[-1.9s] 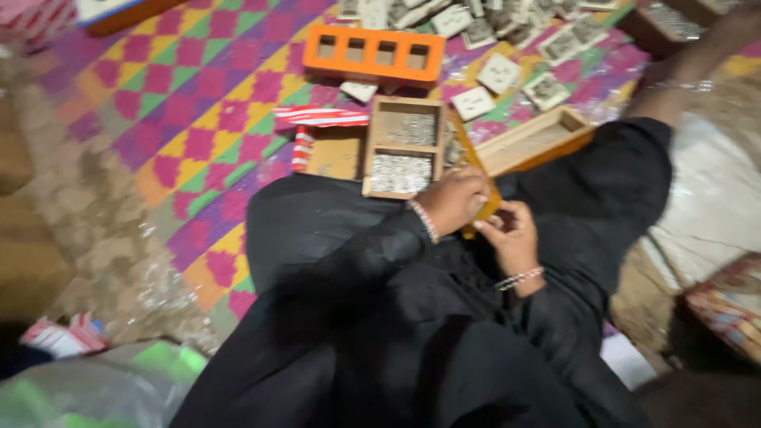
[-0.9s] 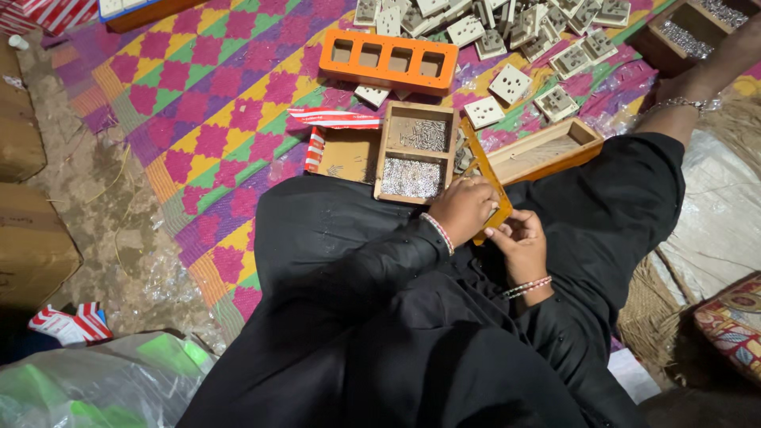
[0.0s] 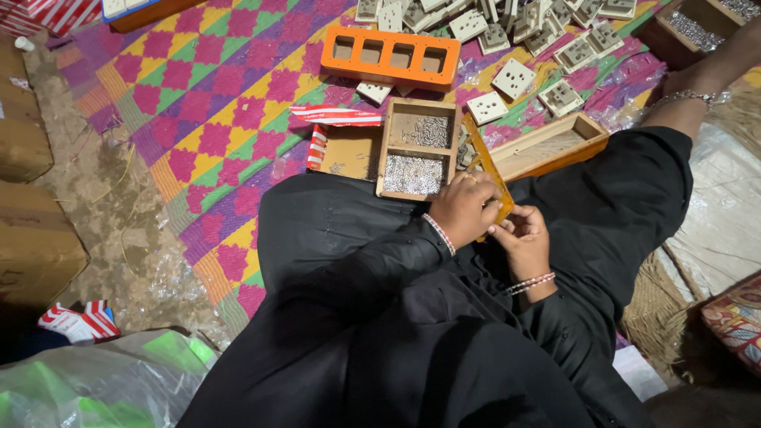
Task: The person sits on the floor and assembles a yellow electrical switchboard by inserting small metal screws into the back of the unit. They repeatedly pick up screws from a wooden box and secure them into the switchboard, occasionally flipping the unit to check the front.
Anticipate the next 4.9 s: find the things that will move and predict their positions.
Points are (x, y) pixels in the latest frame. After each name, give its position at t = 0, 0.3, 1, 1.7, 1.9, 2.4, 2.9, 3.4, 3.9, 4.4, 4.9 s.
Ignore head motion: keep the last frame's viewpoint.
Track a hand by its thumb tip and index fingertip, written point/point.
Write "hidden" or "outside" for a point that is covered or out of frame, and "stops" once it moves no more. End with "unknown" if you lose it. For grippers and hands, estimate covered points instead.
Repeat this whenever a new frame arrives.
yellow switchboard panel: (484, 166) (483, 165) (482, 165) (485, 167) (484, 166) (484, 167) (484, 167) (485, 170) (478, 178) (472, 177) (504, 182)
left hand: (497, 203)/(495, 199) (498, 206)/(498, 201) (487, 206)/(495, 202) (492, 213)/(502, 206) (488, 217)/(498, 210) (489, 215)/(501, 205) (489, 220)/(500, 207) (511, 219)/(491, 213) (490, 212)/(477, 210) (444, 175)/(435, 193) (447, 245)/(447, 246)
right hand: (493, 226)/(510, 210) (492, 227)/(509, 211) (490, 226)/(508, 209) (494, 224)/(510, 209) (494, 225)/(510, 210) (493, 225)/(509, 210) (494, 225)/(510, 211) (493, 227)/(509, 213) (469, 245)/(482, 209) (477, 231)/(466, 216) (512, 215)/(498, 206)

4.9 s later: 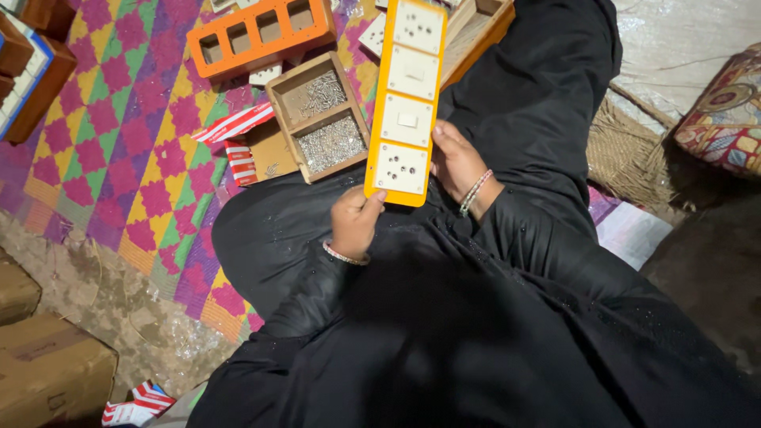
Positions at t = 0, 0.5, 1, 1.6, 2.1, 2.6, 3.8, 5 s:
yellow switchboard panel: (409, 97) (424, 90) (422, 89) (428, 100) (414, 101) (413, 107) (393, 105) (402, 103)
left hand: (381, 192)/(384, 191) (405, 198)/(407, 191) (407, 205)/(404, 199) (280, 118)/(280, 117) (288, 154)/(282, 156) (299, 166)/(292, 161) (376, 145)/(373, 143) (426, 177)/(422, 152)
right hand: (436, 126)/(419, 124) (454, 114)/(440, 108) (458, 111)/(443, 102) (459, 114)/(444, 111) (447, 113)/(430, 109) (444, 114)/(429, 113) (428, 120)/(417, 120) (439, 120)/(426, 117)

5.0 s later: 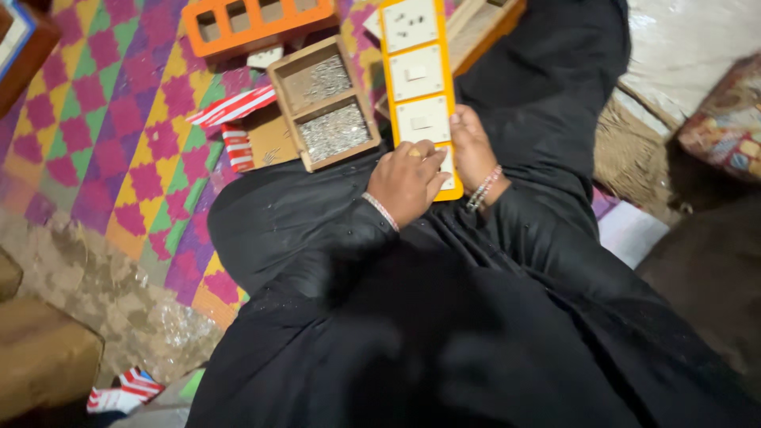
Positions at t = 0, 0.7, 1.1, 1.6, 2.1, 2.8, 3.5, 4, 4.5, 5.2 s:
yellow switchboard panel: (419, 99) (423, 90) (433, 96) (417, 94) (419, 95) (420, 92) (436, 81) (427, 94) (413, 117) (366, 88)
left hand: (445, 175)/(441, 150) (288, 145)/(279, 144) (277, 144)/(269, 145) (310, 126)/(310, 123) (443, 182)/(438, 177) (452, 189)/(447, 183) (408, 165)/(393, 157) (411, 170)/(401, 174) (413, 198)/(419, 193) (389, 162)/(396, 156)
right hand: (455, 117)/(441, 114) (459, 113)/(444, 111) (467, 115)/(454, 114) (453, 114)/(440, 110) (454, 111)/(441, 111) (453, 110)/(441, 110) (468, 106)/(452, 102) (462, 109)/(437, 110) (453, 124)/(432, 125) (414, 203)/(415, 131)

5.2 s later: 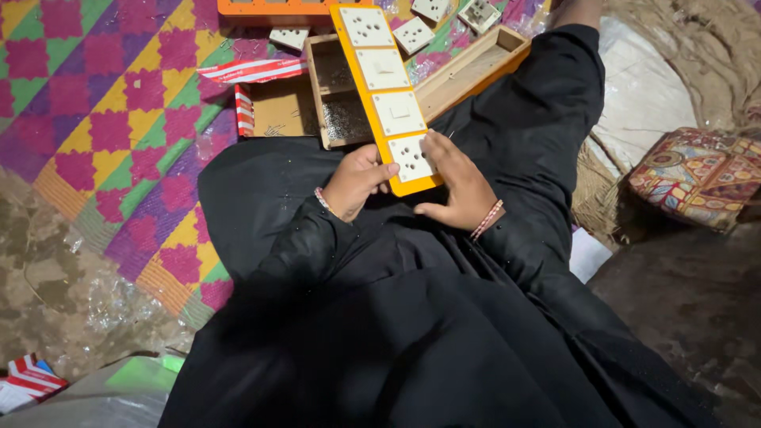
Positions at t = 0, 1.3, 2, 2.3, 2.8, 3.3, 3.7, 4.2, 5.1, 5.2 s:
yellow switchboard panel: (390, 94) (437, 109) (479, 95) (484, 97) (448, 109) (437, 111) (430, 117) (424, 119) stops
left hand: (396, 166)/(401, 162) (453, 132)/(444, 146) (330, 108)/(324, 109) (343, 130)/(339, 127) (348, 125)/(346, 124) (404, 128)/(398, 127) (436, 139)/(433, 138) (433, 145)/(429, 143) (428, 149)/(427, 147) (426, 147)/(423, 144)
right hand: (418, 206)/(432, 139) (455, 180)/(444, 152) (492, 160)/(484, 139) (496, 159)/(488, 134) (463, 171)/(454, 143) (450, 168)/(436, 147) (445, 165)/(432, 148) (438, 168)/(426, 155) stops

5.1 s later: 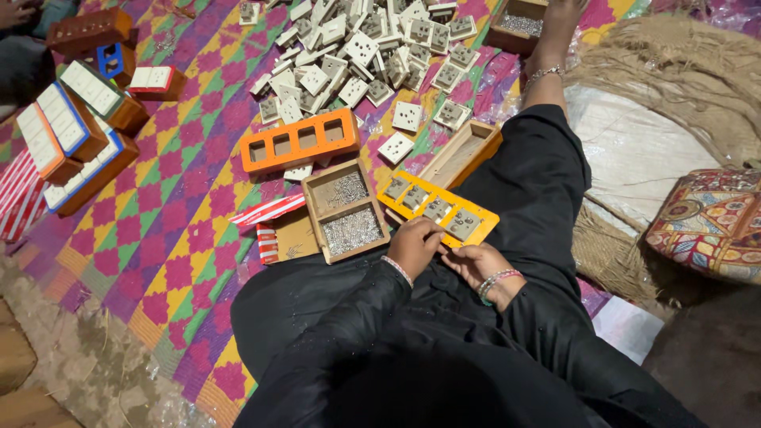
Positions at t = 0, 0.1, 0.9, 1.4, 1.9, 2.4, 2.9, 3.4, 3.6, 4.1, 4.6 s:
left hand: (440, 236)/(440, 234) (440, 234)/(437, 232) (431, 237)/(435, 233) (434, 238)/(437, 234) (434, 239)/(435, 233) (431, 241)/(433, 235) (431, 238)/(431, 232) (428, 234)/(430, 228) (430, 236)/(429, 228) (423, 233)/(424, 227) (354, 233)/(349, 228)

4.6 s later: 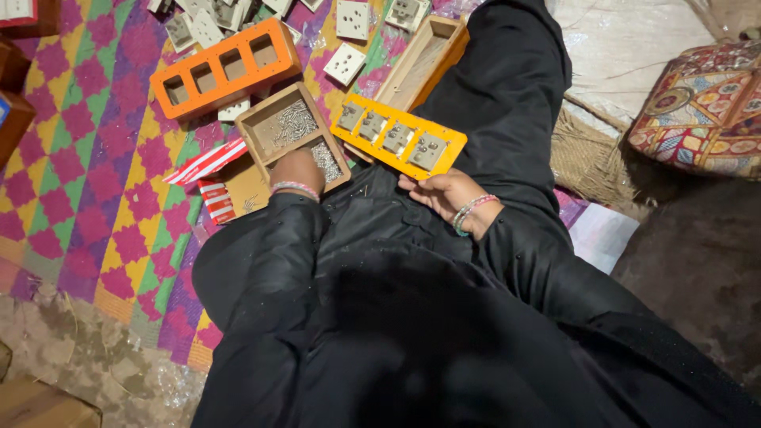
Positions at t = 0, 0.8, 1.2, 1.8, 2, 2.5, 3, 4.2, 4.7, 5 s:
left hand: (314, 170)/(308, 165) (323, 159)/(324, 157) (340, 159)/(339, 157) (400, 164)/(399, 159) (403, 167)/(402, 161) (407, 172)/(401, 171) (405, 162)/(405, 160) (405, 161)/(404, 160) stops

